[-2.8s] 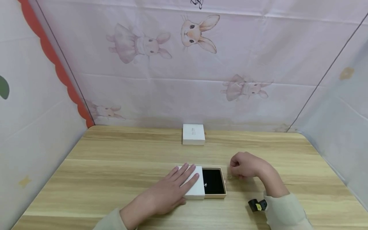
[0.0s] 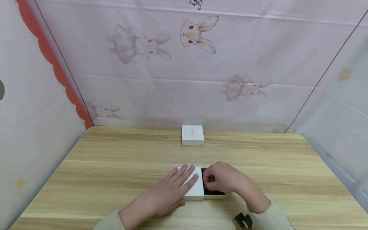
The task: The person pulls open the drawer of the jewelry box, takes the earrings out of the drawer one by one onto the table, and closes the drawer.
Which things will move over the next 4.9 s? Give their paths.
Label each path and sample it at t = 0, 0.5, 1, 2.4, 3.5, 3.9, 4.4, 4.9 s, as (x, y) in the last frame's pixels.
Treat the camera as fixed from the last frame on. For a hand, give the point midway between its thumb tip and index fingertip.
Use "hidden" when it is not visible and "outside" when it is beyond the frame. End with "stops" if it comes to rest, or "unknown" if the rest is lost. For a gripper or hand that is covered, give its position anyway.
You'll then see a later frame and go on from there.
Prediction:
small silver earring: (205, 185) (206, 186) (208, 184) (224, 175) (230, 178) stops
right hand: (207, 185) (207, 186) (209, 182) (225, 173) (233, 175) (233, 179) stops

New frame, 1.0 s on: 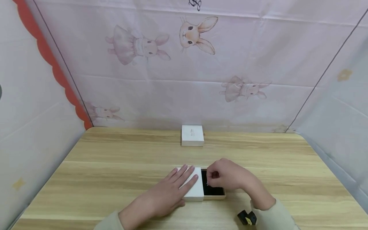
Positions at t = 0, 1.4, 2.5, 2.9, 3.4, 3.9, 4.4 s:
small silver earring: (208, 185) (223, 176) (230, 179) stops
right hand: (208, 183) (225, 173) (233, 176) (233, 180) (232, 181) stops

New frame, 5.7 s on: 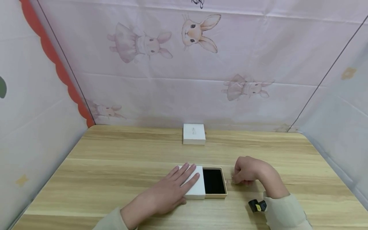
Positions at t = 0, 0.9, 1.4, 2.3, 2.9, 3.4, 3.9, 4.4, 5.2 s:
right hand: (236, 181) (224, 180) (227, 184) (223, 187) (222, 185) (221, 186) stops

